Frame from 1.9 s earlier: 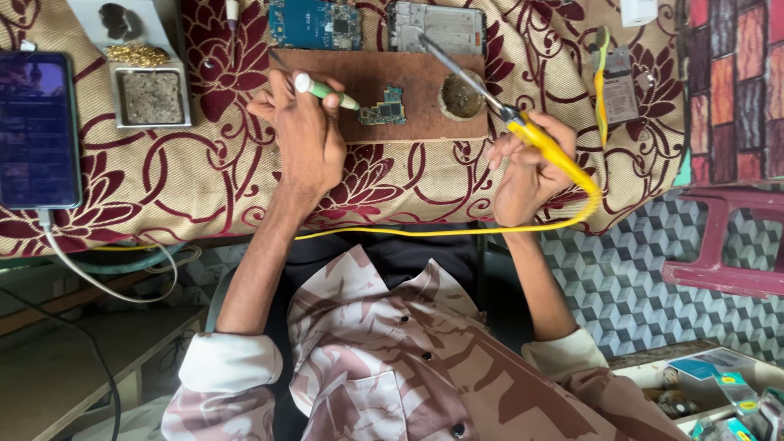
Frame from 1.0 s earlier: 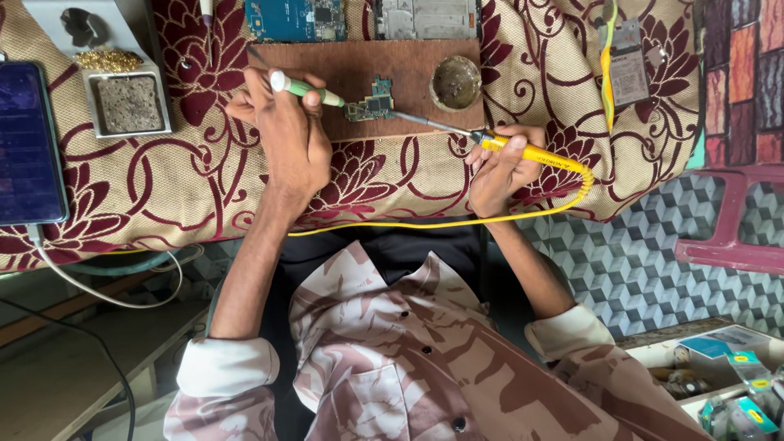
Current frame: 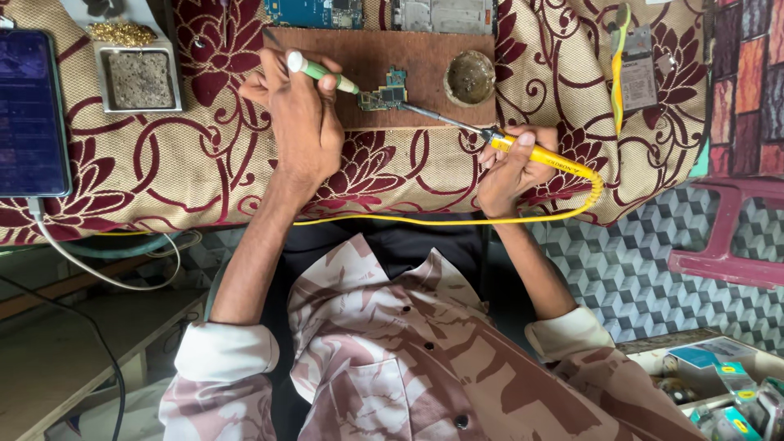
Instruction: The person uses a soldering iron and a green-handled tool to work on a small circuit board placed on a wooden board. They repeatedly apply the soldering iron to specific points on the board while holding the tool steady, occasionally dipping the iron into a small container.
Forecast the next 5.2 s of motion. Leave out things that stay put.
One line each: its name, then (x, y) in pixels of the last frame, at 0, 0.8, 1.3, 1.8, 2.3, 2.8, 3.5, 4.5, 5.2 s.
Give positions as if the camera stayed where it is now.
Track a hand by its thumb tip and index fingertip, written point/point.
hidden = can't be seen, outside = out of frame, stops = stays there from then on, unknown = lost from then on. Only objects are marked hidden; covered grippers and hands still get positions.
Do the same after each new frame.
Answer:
yellow soldering iron: (506, 142) (503, 89) (483, 91) (475, 57) (466, 128) (504, 102) (517, 96) (582, 104) (564, 108)
green-handled screwdriver with white cap: (322, 75) (328, 72) (327, 76) (327, 76) (328, 76) (329, 73) (335, 71) stops
left hand: (326, 77)/(332, 77) (335, 72)/(337, 72) (331, 73)/(338, 75) (333, 77)/(338, 76) (332, 79)/(337, 77) (332, 75)/(336, 74) (340, 77)/(343, 71) (340, 71)/(345, 67) (336, 71)/(343, 69)
right hand: (526, 137)/(510, 135) (518, 62)/(515, 98) (470, 62)/(476, 97) (447, 48)/(461, 74) (454, 94)/(468, 136) (519, 80)/(519, 112) (533, 67)/(530, 104) (608, 89)/(593, 115) (583, 93)/(569, 123)

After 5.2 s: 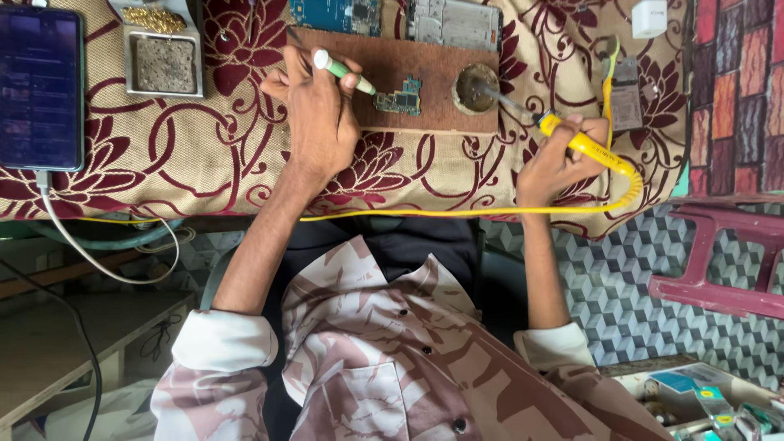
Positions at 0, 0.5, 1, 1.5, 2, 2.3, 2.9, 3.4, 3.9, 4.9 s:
yellow soldering iron: (557, 129) (560, 125) (542, 148) (515, 145) (505, 147) (503, 148) (504, 144) (508, 134) (502, 105) (530, 127)
green-handled screwdriver with white cap: (344, 74) (344, 72) (339, 76) (331, 86) (329, 85) (327, 87) (331, 75) (335, 70) (340, 68) (351, 74)
left hand: (347, 79)/(352, 78) (348, 75)/(352, 77) (341, 79)/(347, 78) (335, 87)/(340, 87) (331, 94)/(336, 88) (328, 96)/(335, 88) (330, 73)/(339, 79) (335, 74)/(343, 71) (345, 68)/(348, 69) (353, 73)/(357, 70)
right hand: (575, 115)/(561, 143) (571, 134)/(573, 116) (575, 147)/(545, 138) (544, 139)/(523, 135) (529, 139)/(510, 137) (526, 141)/(507, 139) (524, 133)/(507, 139) (527, 119)/(515, 127) (513, 84)/(512, 105) (560, 112)/(540, 111)

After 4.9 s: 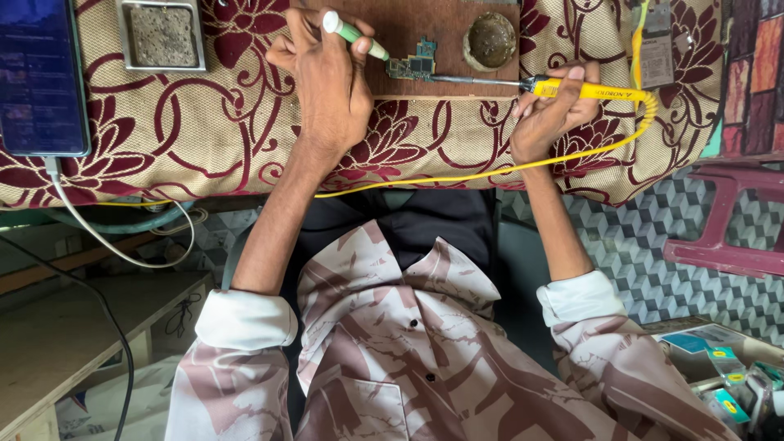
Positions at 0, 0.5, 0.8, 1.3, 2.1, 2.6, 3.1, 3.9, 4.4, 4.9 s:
yellow soldering iron: (549, 88) (545, 85) (542, 78) (530, 69) (513, 35) (515, 40) (556, 85) (573, 79) (589, 90) (545, 102)
right hand: (582, 70)/(560, 70) (574, 64)/(552, 77) (569, 56)/(552, 65) (548, 43)/(546, 68) (512, 11)/(528, 42) (507, 16)/(509, 42) (593, 72)/(568, 90) (598, 67)/(586, 74) (626, 85)/(601, 87) (582, 97)/(564, 92)

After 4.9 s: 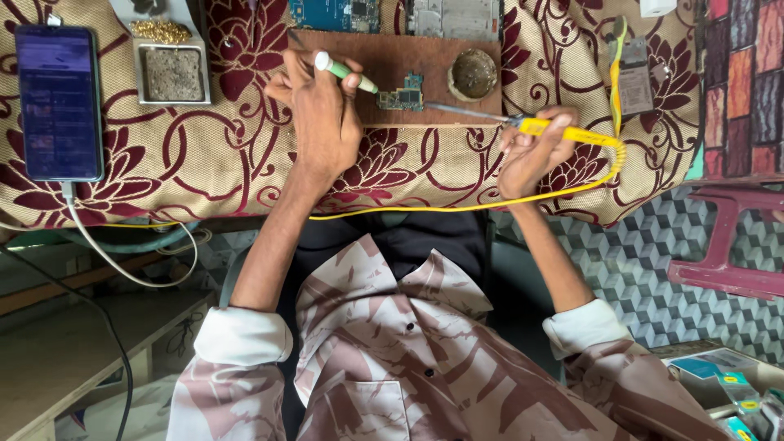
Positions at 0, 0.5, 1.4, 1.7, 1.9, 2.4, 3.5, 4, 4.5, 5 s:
yellow soldering iron: (535, 127) (515, 142) (507, 155) (496, 142) (496, 127) (496, 140) (517, 142) (523, 143) (514, 146) (526, 143)
green-handled screwdriver with white cap: (345, 74) (336, 83) stops
left hand: (350, 74)/(355, 76) (340, 81)/(344, 83) (344, 88)/(346, 93) (345, 84)/(350, 88) (347, 87)/(351, 88) (340, 90)/(343, 89) (346, 91)/(351, 87) (341, 97)/(346, 91) (342, 91)/(343, 92) (343, 89)/(345, 87)
right hand: (570, 123)/(552, 118) (542, 138)/(526, 135) (526, 148)/(521, 151) (505, 127)/(515, 145) (504, 106)/(513, 126) (503, 123)/(507, 133) (546, 138)/(540, 141) (555, 135)/(539, 138) (544, 139)/(530, 139) (560, 140)/(543, 135)

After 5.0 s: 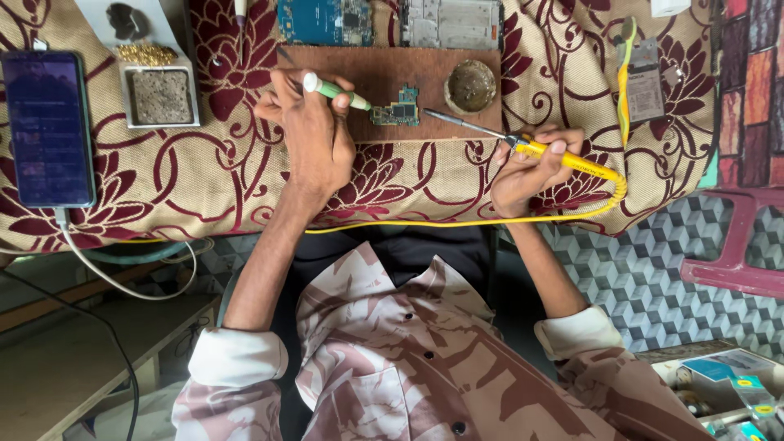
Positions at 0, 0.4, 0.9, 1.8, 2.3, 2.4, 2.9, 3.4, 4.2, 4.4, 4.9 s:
yellow soldering iron: (530, 148) (523, 149) (520, 154) (546, 150) (523, 155) (525, 149) (527, 139) (532, 155) (525, 129) stops
right hand: (566, 145)/(548, 139) (554, 143)/(538, 137) (550, 146)/(534, 142) (574, 170)/(567, 135) (524, 172)/(535, 145) (543, 160)/(535, 138) (539, 145)/(539, 124) (538, 161)/(537, 151) (534, 121)/(526, 126) (532, 121)/(522, 124) (532, 118)/(521, 120)

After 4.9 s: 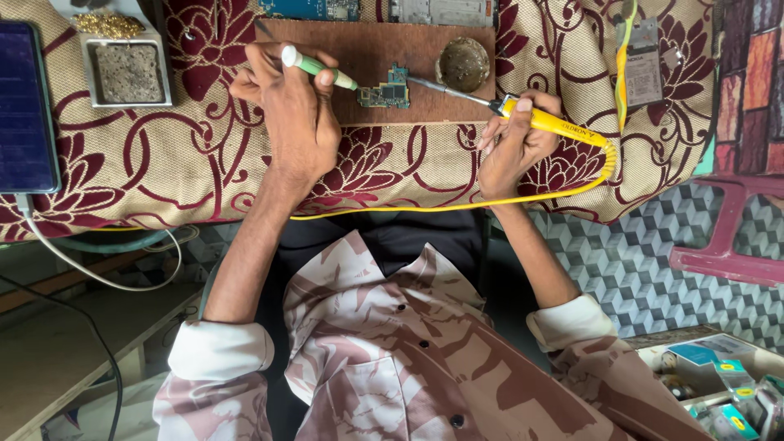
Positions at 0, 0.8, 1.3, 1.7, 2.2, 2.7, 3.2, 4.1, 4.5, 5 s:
yellow soldering iron: (517, 110) (512, 117) (508, 122) (504, 122) (487, 128) (502, 112) (535, 111) (528, 115) (499, 109) (491, 116)
green-handled screwdriver with white cap: (318, 70) (322, 68) (318, 69) (317, 69) (299, 74) (294, 58) (313, 52) (316, 52) (315, 56) (311, 61)
left hand: (327, 71)/(327, 70) (330, 67)/(332, 66) (325, 69)/(328, 68) (325, 70)/(327, 71) (300, 81)/(307, 75) (301, 68)/(301, 61) (313, 56)/(317, 54) (318, 53)/(322, 51) (316, 69)/(323, 63) (312, 62)/(320, 64)
right hand: (526, 102)/(515, 104) (523, 109)/(516, 105) (517, 115)/(513, 110) (512, 117)/(506, 112) (490, 124)/(489, 116) (502, 116)/(508, 109) (539, 107)/(541, 101) (540, 118)/(533, 105) (509, 104)/(497, 95) (501, 112)/(489, 106)

